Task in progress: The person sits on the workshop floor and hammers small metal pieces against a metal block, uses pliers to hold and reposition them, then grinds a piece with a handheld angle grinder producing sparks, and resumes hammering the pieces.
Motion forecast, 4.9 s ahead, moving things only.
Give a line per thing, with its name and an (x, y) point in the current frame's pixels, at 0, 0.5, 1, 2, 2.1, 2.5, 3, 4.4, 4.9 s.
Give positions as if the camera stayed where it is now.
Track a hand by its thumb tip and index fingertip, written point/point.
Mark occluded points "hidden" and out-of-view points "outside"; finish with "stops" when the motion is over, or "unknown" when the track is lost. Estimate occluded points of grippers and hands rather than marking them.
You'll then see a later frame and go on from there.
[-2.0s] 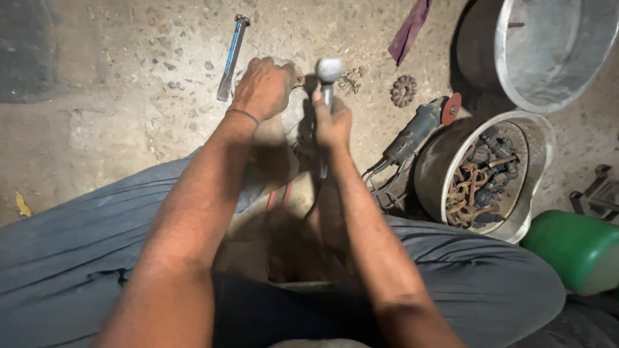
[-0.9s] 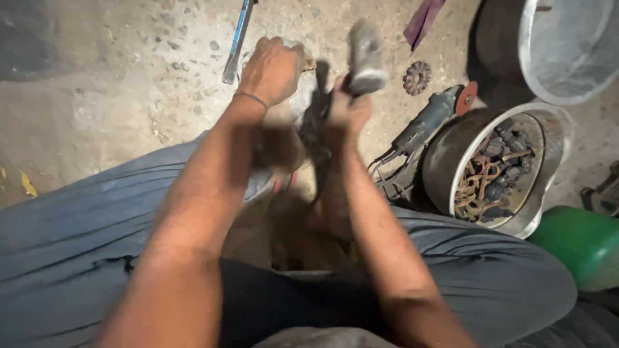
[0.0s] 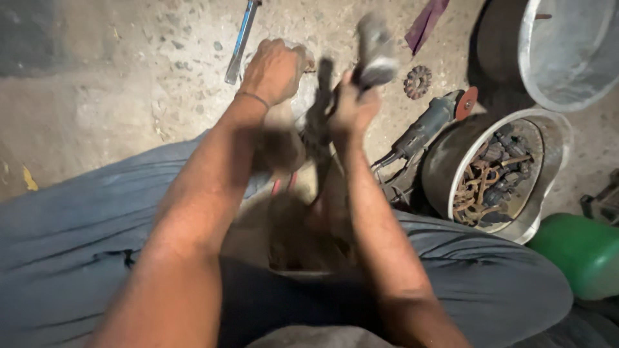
steel hammer: (369, 73) (359, 79) (354, 75) (355, 73) (327, 88) (361, 68) (358, 75) (345, 90) (346, 105)
right hand: (344, 77)/(339, 87) (339, 84)/(333, 92) (332, 81)/(328, 87) (334, 80)/(332, 83) (325, 84)/(324, 90) (338, 76)/(336, 83) (337, 84)/(336, 90) (332, 87)/(332, 100) (333, 94)/(330, 110)

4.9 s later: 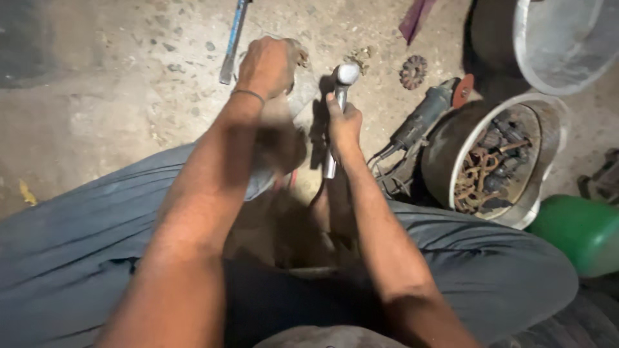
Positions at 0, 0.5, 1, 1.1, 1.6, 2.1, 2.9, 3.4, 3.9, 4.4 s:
steel hammer: (341, 99) (327, 125) (329, 130) (329, 130) (329, 130) (324, 116) stops
scrap metal fitting with copper tube: (300, 57) (293, 58) (291, 57) (290, 58) (287, 57) (292, 54) (301, 61) (283, 55) (291, 42) (294, 54)
left hand: (287, 59)/(294, 56) (293, 58)/(280, 60) (288, 58)/(278, 56) (286, 60)/(278, 55) (285, 57)/(278, 53) (289, 52)/(277, 51) (299, 68)/(288, 70) (275, 52)/(285, 50) (291, 15)/(298, 13) (299, 18)/(298, 23)
right hand: (328, 88)/(326, 105) (319, 127)/(330, 134) (428, 57)/(443, 57) (432, 61)/(443, 59) (407, 44)/(407, 44) (314, 108)/(326, 111) (306, 112)/(328, 113) stops

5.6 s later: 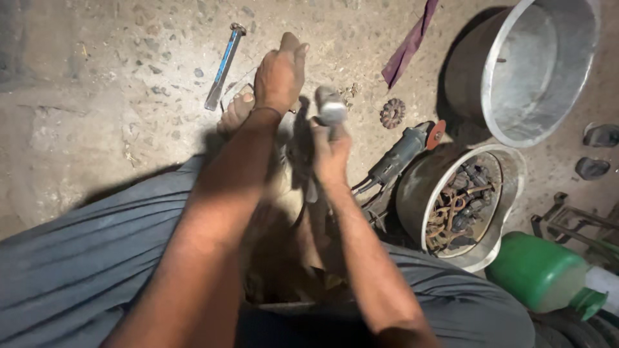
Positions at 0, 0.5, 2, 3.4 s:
steel hammer: (327, 120) (328, 124) (314, 140) (312, 129)
right hand: (317, 125)/(314, 123) (318, 128)/(316, 126) (308, 140)/(306, 139) (308, 134)/(308, 131)

